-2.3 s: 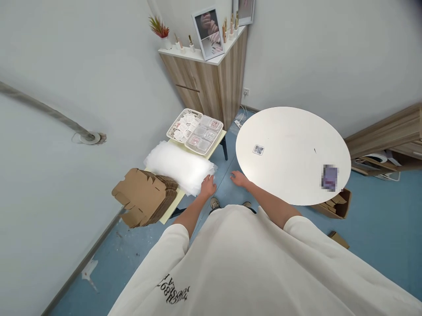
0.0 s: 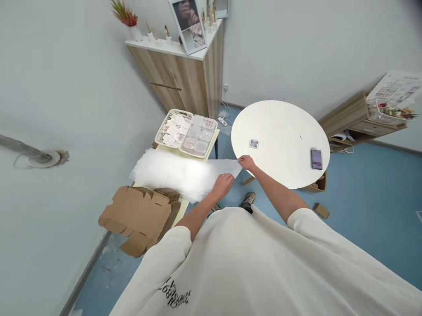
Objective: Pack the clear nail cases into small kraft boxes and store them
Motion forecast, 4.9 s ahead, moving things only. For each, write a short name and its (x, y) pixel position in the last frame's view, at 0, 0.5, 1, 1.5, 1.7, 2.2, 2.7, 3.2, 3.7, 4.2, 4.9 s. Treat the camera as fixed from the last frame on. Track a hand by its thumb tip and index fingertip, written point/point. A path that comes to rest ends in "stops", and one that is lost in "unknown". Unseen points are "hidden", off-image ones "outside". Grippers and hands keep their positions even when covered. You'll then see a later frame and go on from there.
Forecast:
clear nail case: (254, 144) (254, 144) (254, 144) (254, 144) (254, 144) (255, 142) (255, 145) (282, 152) (281, 158) stops
bubble wrap sheet: (201, 173) (256, 155) (276, 154) (273, 151) (276, 150) (280, 147) (287, 146) stops
left hand: (232, 181)/(234, 181) (271, 164)/(273, 164) (279, 167)/(280, 168) (279, 167)/(274, 166) (279, 164)/(275, 163) (257, 150)/(259, 146) (253, 147)/(257, 143) (280, 156)/(283, 151) (277, 160)/(282, 157) (276, 161)/(281, 157) (269, 170)/(273, 163)

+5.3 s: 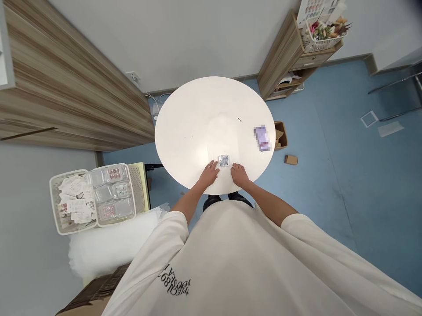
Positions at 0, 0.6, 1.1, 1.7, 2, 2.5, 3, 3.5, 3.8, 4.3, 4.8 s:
bubble wrap sheet: (224, 149) (223, 146) (223, 143) (224, 143) (223, 145) (219, 147) (219, 145) (220, 153) (221, 157) (220, 154) (226, 153)
left hand: (216, 177)/(218, 173) (216, 163)/(217, 163) (222, 167)/(228, 162) (219, 164)/(225, 158) (223, 167)/(225, 160) (221, 167)/(222, 165) (218, 162)/(219, 152) (218, 171)/(221, 160) (219, 175)/(222, 164) (217, 160)/(218, 157) (219, 161)/(218, 150)
right hand: (232, 175)/(231, 171) (234, 164)/(233, 165) (234, 155)/(234, 158) (231, 164)/(228, 159) (230, 166)/(227, 160) (228, 166)/(225, 165) (225, 156)/(223, 152) (228, 170)/(224, 159) (228, 174)/(224, 163) (224, 160)/(224, 153) (234, 157)/(236, 151)

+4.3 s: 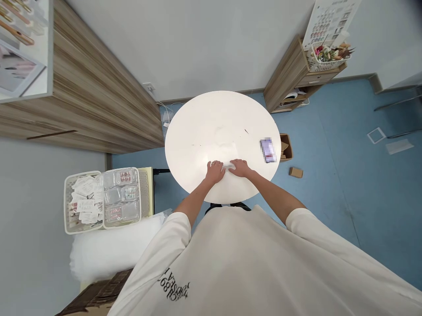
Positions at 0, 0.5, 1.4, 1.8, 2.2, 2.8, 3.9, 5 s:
bubble wrap sheet: (227, 163) (232, 163) (231, 165) (226, 164) (218, 167) (215, 162) (223, 158) (224, 166)
left hand: (223, 170)/(224, 166) (225, 170)/(224, 159) (226, 170)/(230, 160) (226, 169)/(226, 163) (212, 172)/(208, 165) (214, 170)/(210, 169) (222, 169)/(224, 164) (222, 176)/(222, 173)
right hand: (230, 169)/(230, 163) (240, 168)/(242, 161) (237, 168)/(239, 165) (230, 169)/(228, 164) (227, 169)/(224, 161) (226, 173)/(218, 168) (233, 172)/(224, 166) (228, 175)/(226, 174)

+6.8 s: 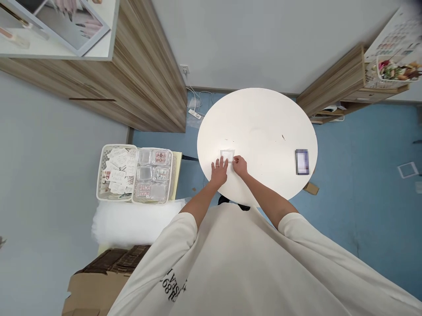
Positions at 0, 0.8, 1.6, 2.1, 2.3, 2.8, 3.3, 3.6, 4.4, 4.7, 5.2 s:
kraft cardboard box blank: (96, 294) (96, 294) (96, 294) (96, 294) (108, 290) (105, 291) (87, 309) outside (244, 214) (267, 198) (263, 164)
left hand: (225, 174)/(228, 159) (237, 203)/(232, 189) (159, 298)/(148, 286) (135, 311)/(128, 304) (138, 310)/(130, 303) outside/(129, 309) outside outside (251, 245)/(248, 227) (269, 223)/(267, 207) (259, 190)/(261, 179)
right hand: (235, 162)/(234, 158) (253, 194)/(249, 189) (192, 256)/(186, 254) (140, 298)/(135, 296) (140, 297)/(134, 294) (138, 291)/(136, 286) outside/(105, 314) outside (262, 232)/(253, 218) (278, 215)/(273, 201) (271, 187)/(268, 174)

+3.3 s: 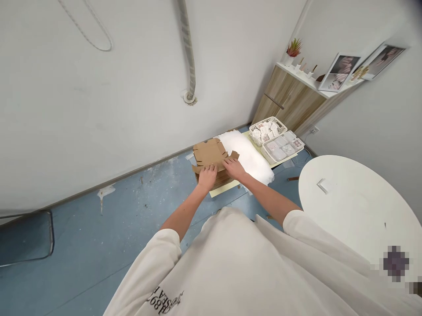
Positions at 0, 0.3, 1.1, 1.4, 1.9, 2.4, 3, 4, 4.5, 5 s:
kraft cardboard box blank: (212, 154) (227, 148) (354, 211) (372, 226) (369, 212) (355, 212) (353, 211) (356, 210) stops
left hand: (213, 174)/(217, 167) (230, 168)/(233, 155) (349, 229)/(352, 218) (365, 239)/(366, 231) (350, 223)/(356, 219) (334, 219)/(343, 216) (336, 221)/(342, 215) (341, 215)/(346, 217) stops
right hand: (227, 168)/(222, 164) (242, 162)/(236, 152) (357, 236)/(358, 220) (370, 249)/(373, 235) (360, 234)/(363, 225) (347, 234)/(350, 224) (352, 234)/(348, 226) (373, 220)/(372, 219) (373, 228)/(370, 224) (355, 226)/(354, 222)

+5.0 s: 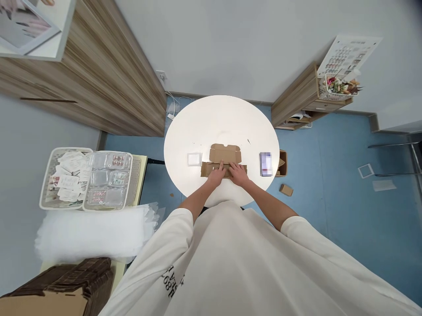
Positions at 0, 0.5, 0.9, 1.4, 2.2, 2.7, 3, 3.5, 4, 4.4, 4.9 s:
left hand: (221, 178)/(224, 173) (205, 175)/(206, 164) (210, 173)/(209, 169) (209, 173)/(212, 170) (217, 174)/(214, 167) (216, 171)/(214, 167) (216, 169)/(213, 170) (214, 170)/(213, 171) (219, 181)/(219, 163) stops
right hand: (230, 177)/(229, 172) (230, 177)/(229, 173) (230, 177)/(229, 174) (230, 177)/(229, 173) (230, 178)/(229, 173) (230, 177)/(228, 164) (230, 178)/(227, 163) (230, 179)/(227, 163) (230, 178)/(227, 164) (237, 178)/(237, 167) (241, 177)/(241, 167)

